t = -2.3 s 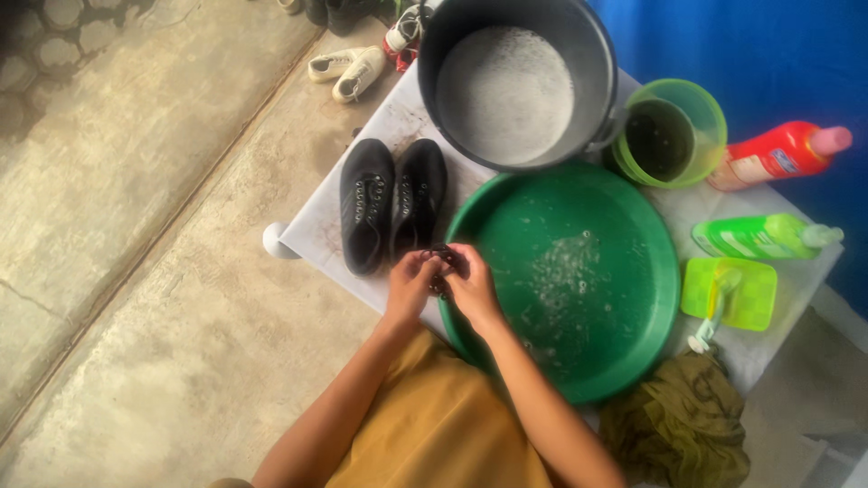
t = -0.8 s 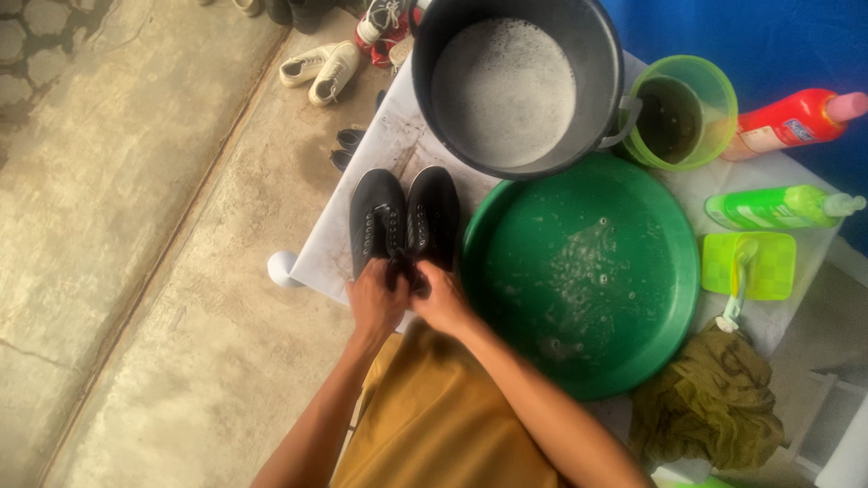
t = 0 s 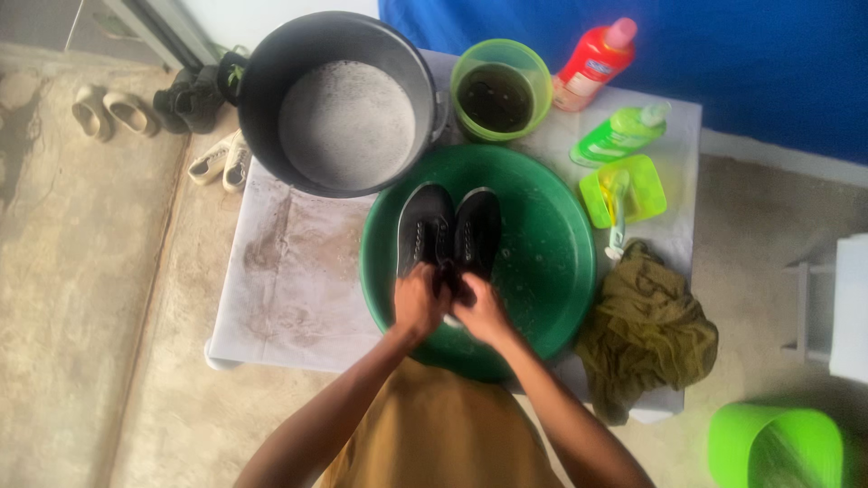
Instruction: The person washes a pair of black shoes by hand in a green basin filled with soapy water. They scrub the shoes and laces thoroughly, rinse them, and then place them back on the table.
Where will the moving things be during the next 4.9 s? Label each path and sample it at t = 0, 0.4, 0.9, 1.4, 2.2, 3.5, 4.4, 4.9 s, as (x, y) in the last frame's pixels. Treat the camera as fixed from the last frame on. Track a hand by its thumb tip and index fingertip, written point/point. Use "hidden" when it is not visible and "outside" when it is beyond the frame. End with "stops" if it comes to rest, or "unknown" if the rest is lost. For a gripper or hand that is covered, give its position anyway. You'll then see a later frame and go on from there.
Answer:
black sneaker: (425, 241) (446, 238) (454, 258) stops
black sneaker: (475, 244) (493, 241) (496, 274) stops
black shoelace: (446, 281) (475, 279) (478, 286) (431, 194) (424, 231) (458, 223) (423, 224) (409, 238)
black shoelace: (453, 285) (479, 286) (494, 291) (461, 200) (445, 224) (471, 227) (560, 248) (557, 228)
left hand: (444, 286)/(437, 277) (464, 282)/(460, 274) (460, 265)/(460, 266) (408, 179)/(408, 201) (431, 247)/(410, 205) (465, 237)/(467, 222) (450, 228)/(444, 231) (567, 236)/(559, 228)
right hand: (453, 301)/(462, 274) (473, 296)/(478, 283) (508, 297)/(506, 294) (483, 200)/(480, 195) (453, 222)/(456, 222) (480, 220)/(481, 220) (599, 228)/(593, 236) (569, 217)/(561, 226)

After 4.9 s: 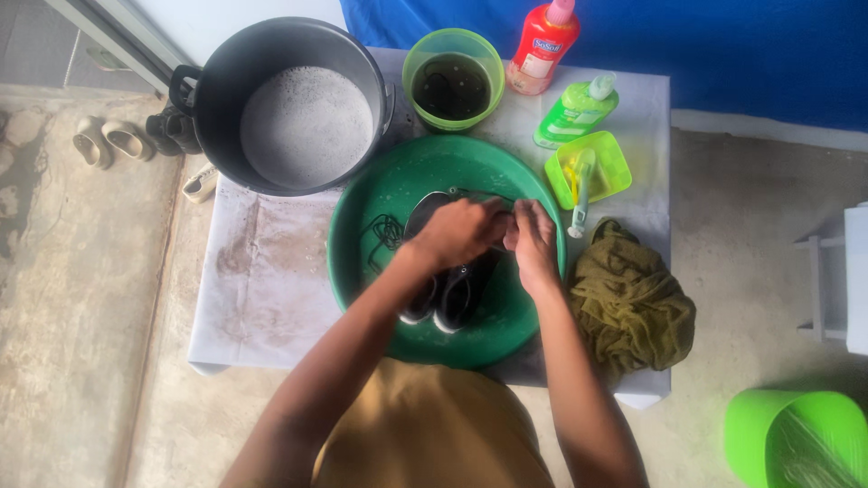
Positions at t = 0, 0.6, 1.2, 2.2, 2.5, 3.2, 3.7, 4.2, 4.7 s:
black sneaker: (426, 251) (429, 261) (404, 252) (387, 235) stops
black sneaker: (468, 275) (468, 275) (478, 268) (470, 246) (466, 245) (475, 248) (476, 257) (474, 256) (470, 251)
black shoelace: (505, 217) (524, 242) (511, 279) (462, 240) (483, 232) (513, 230) (521, 238) (515, 230) (510, 225)
left hand: (507, 224)/(503, 217) (419, 271)/(408, 250) (384, 266)/(379, 261) (466, 261)/(466, 254) (477, 238)/(475, 236) (471, 272)/(459, 248) (481, 271)/(465, 253) (471, 271)/(454, 262) (460, 267)/(453, 235)
right hand: (520, 205)/(514, 215) (561, 223)/(556, 231) (467, 287)/(472, 265) (479, 262)/(486, 224) (488, 235)/(492, 232) (496, 249)/(501, 231) (505, 264)/(510, 250) (491, 254)/(490, 246) (485, 239)/(483, 234)

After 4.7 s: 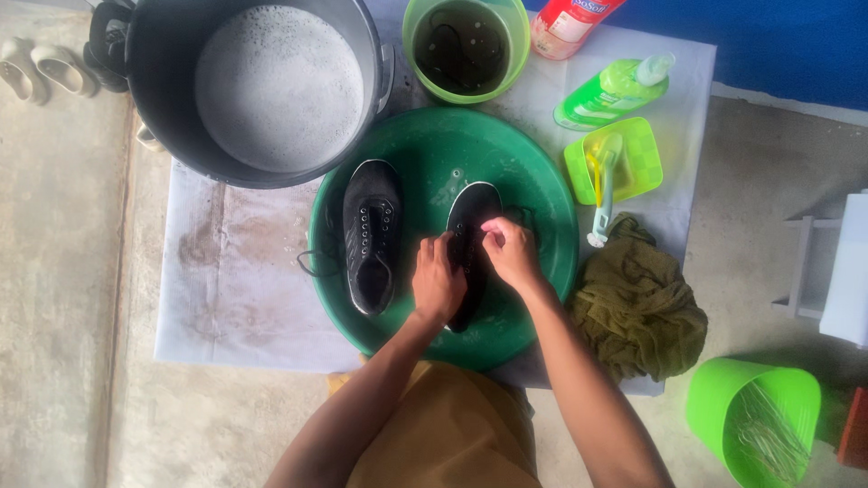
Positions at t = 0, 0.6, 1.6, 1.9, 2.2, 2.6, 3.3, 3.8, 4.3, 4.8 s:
black shoelace: (517, 221) (516, 219) (518, 227) (526, 222) (527, 242) (524, 245) (526, 229) (527, 236) (523, 245) (520, 242)
left hand: (457, 269)/(451, 234) (455, 258)/(454, 228) (456, 238)/(455, 219) (451, 236)/(455, 216) (449, 237)/(454, 217) (445, 241)/(450, 220) (447, 243)/(441, 224) (444, 243)/(447, 222) (440, 244)/(446, 228) (436, 240)/(446, 226)
right hand: (486, 235)/(484, 229) (467, 217)/(463, 214) (464, 214)/(464, 212) (469, 219)/(461, 212) (467, 238)/(467, 230) (456, 235)/(464, 228) (456, 217)/(452, 220) (466, 218)/(469, 215) (450, 243)/(455, 235) (460, 240)/(462, 230)

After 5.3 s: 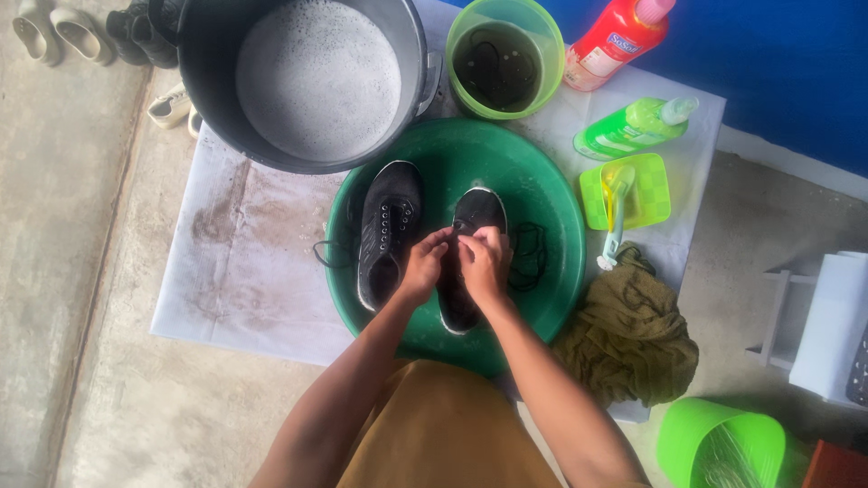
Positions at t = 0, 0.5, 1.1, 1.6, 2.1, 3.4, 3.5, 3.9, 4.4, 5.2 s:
right hand: (459, 246)/(461, 238) (465, 243)/(467, 241) (465, 247)/(468, 243) (459, 249)/(464, 245) (462, 246)/(467, 247) (460, 254)/(459, 255) (462, 256)/(460, 256) (457, 243)/(456, 243) (464, 242)/(464, 246) (465, 305)/(458, 310)

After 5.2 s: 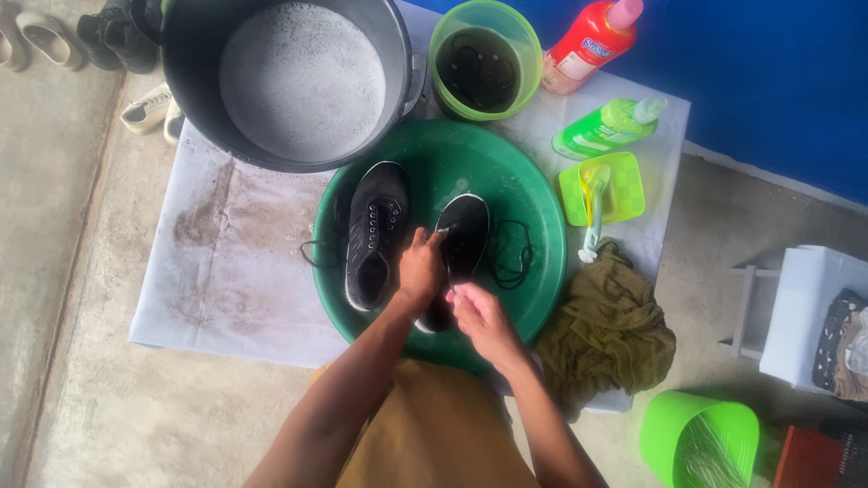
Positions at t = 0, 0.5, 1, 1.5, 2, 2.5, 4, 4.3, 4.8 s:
black shoelace: (509, 255) (507, 251) (506, 252) (514, 253) (508, 249) (503, 247) (500, 256) (490, 246) (502, 244)
left hand: (433, 250)/(443, 232) (432, 249)/(441, 232) (432, 240)/(438, 224) (428, 235)/(433, 219) (428, 233)/(435, 218) (429, 234)/(434, 217) (436, 196)/(432, 193) (427, 207)/(423, 206) (421, 218)/(414, 191)
right hand: (455, 300)/(448, 305) (455, 338)/(445, 344) (483, 309)/(475, 317) (456, 228)/(463, 225) (448, 235)/(445, 230) (438, 232)/(438, 234) (504, 212)/(495, 206) (497, 222)/(501, 224) (512, 186)/(516, 189)

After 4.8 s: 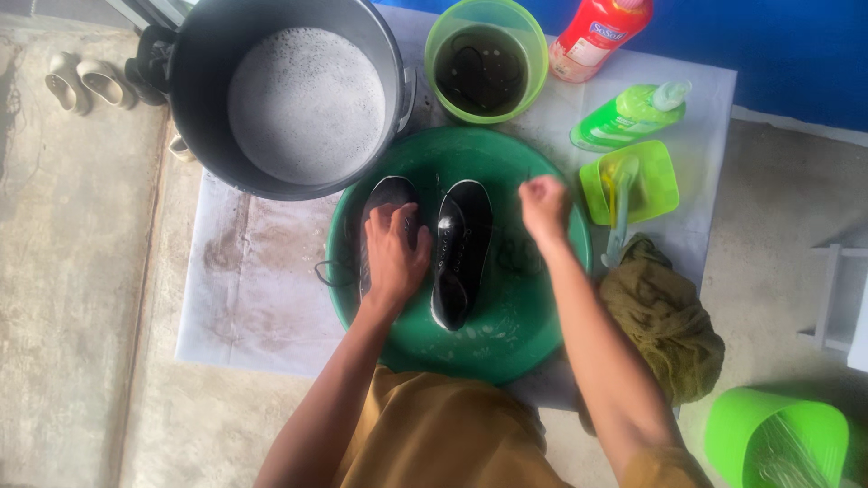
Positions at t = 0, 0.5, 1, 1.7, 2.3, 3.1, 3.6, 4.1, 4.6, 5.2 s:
black sneaker: (460, 252) (460, 251) (459, 248) (456, 249) (456, 248) (454, 255) (457, 262) (444, 269) (453, 264) (452, 257)
black shoelace: (518, 244) (634, 108) (517, 205) (528, 219) (531, 217) (529, 226) (526, 230) (517, 236) (530, 230) (530, 223)
left hand: (422, 230)/(412, 203) (454, 233)/(451, 220) (455, 241)/(455, 233) (455, 252)/(457, 237) (456, 247)/(457, 226) (450, 243)/(449, 239) (453, 269)/(454, 267) (459, 244)/(466, 245) (477, 248)/(465, 253) (479, 239)/(472, 248)
right hand: (523, 182)/(527, 186) (791, 73)/(823, 66) (540, 196)/(536, 181) (478, 224)/(479, 220) (473, 225)/(477, 222) (461, 270)/(472, 264) (470, 261)/(473, 272) (473, 256)/(468, 269) (471, 264)/(461, 273) (466, 266)/(459, 282)

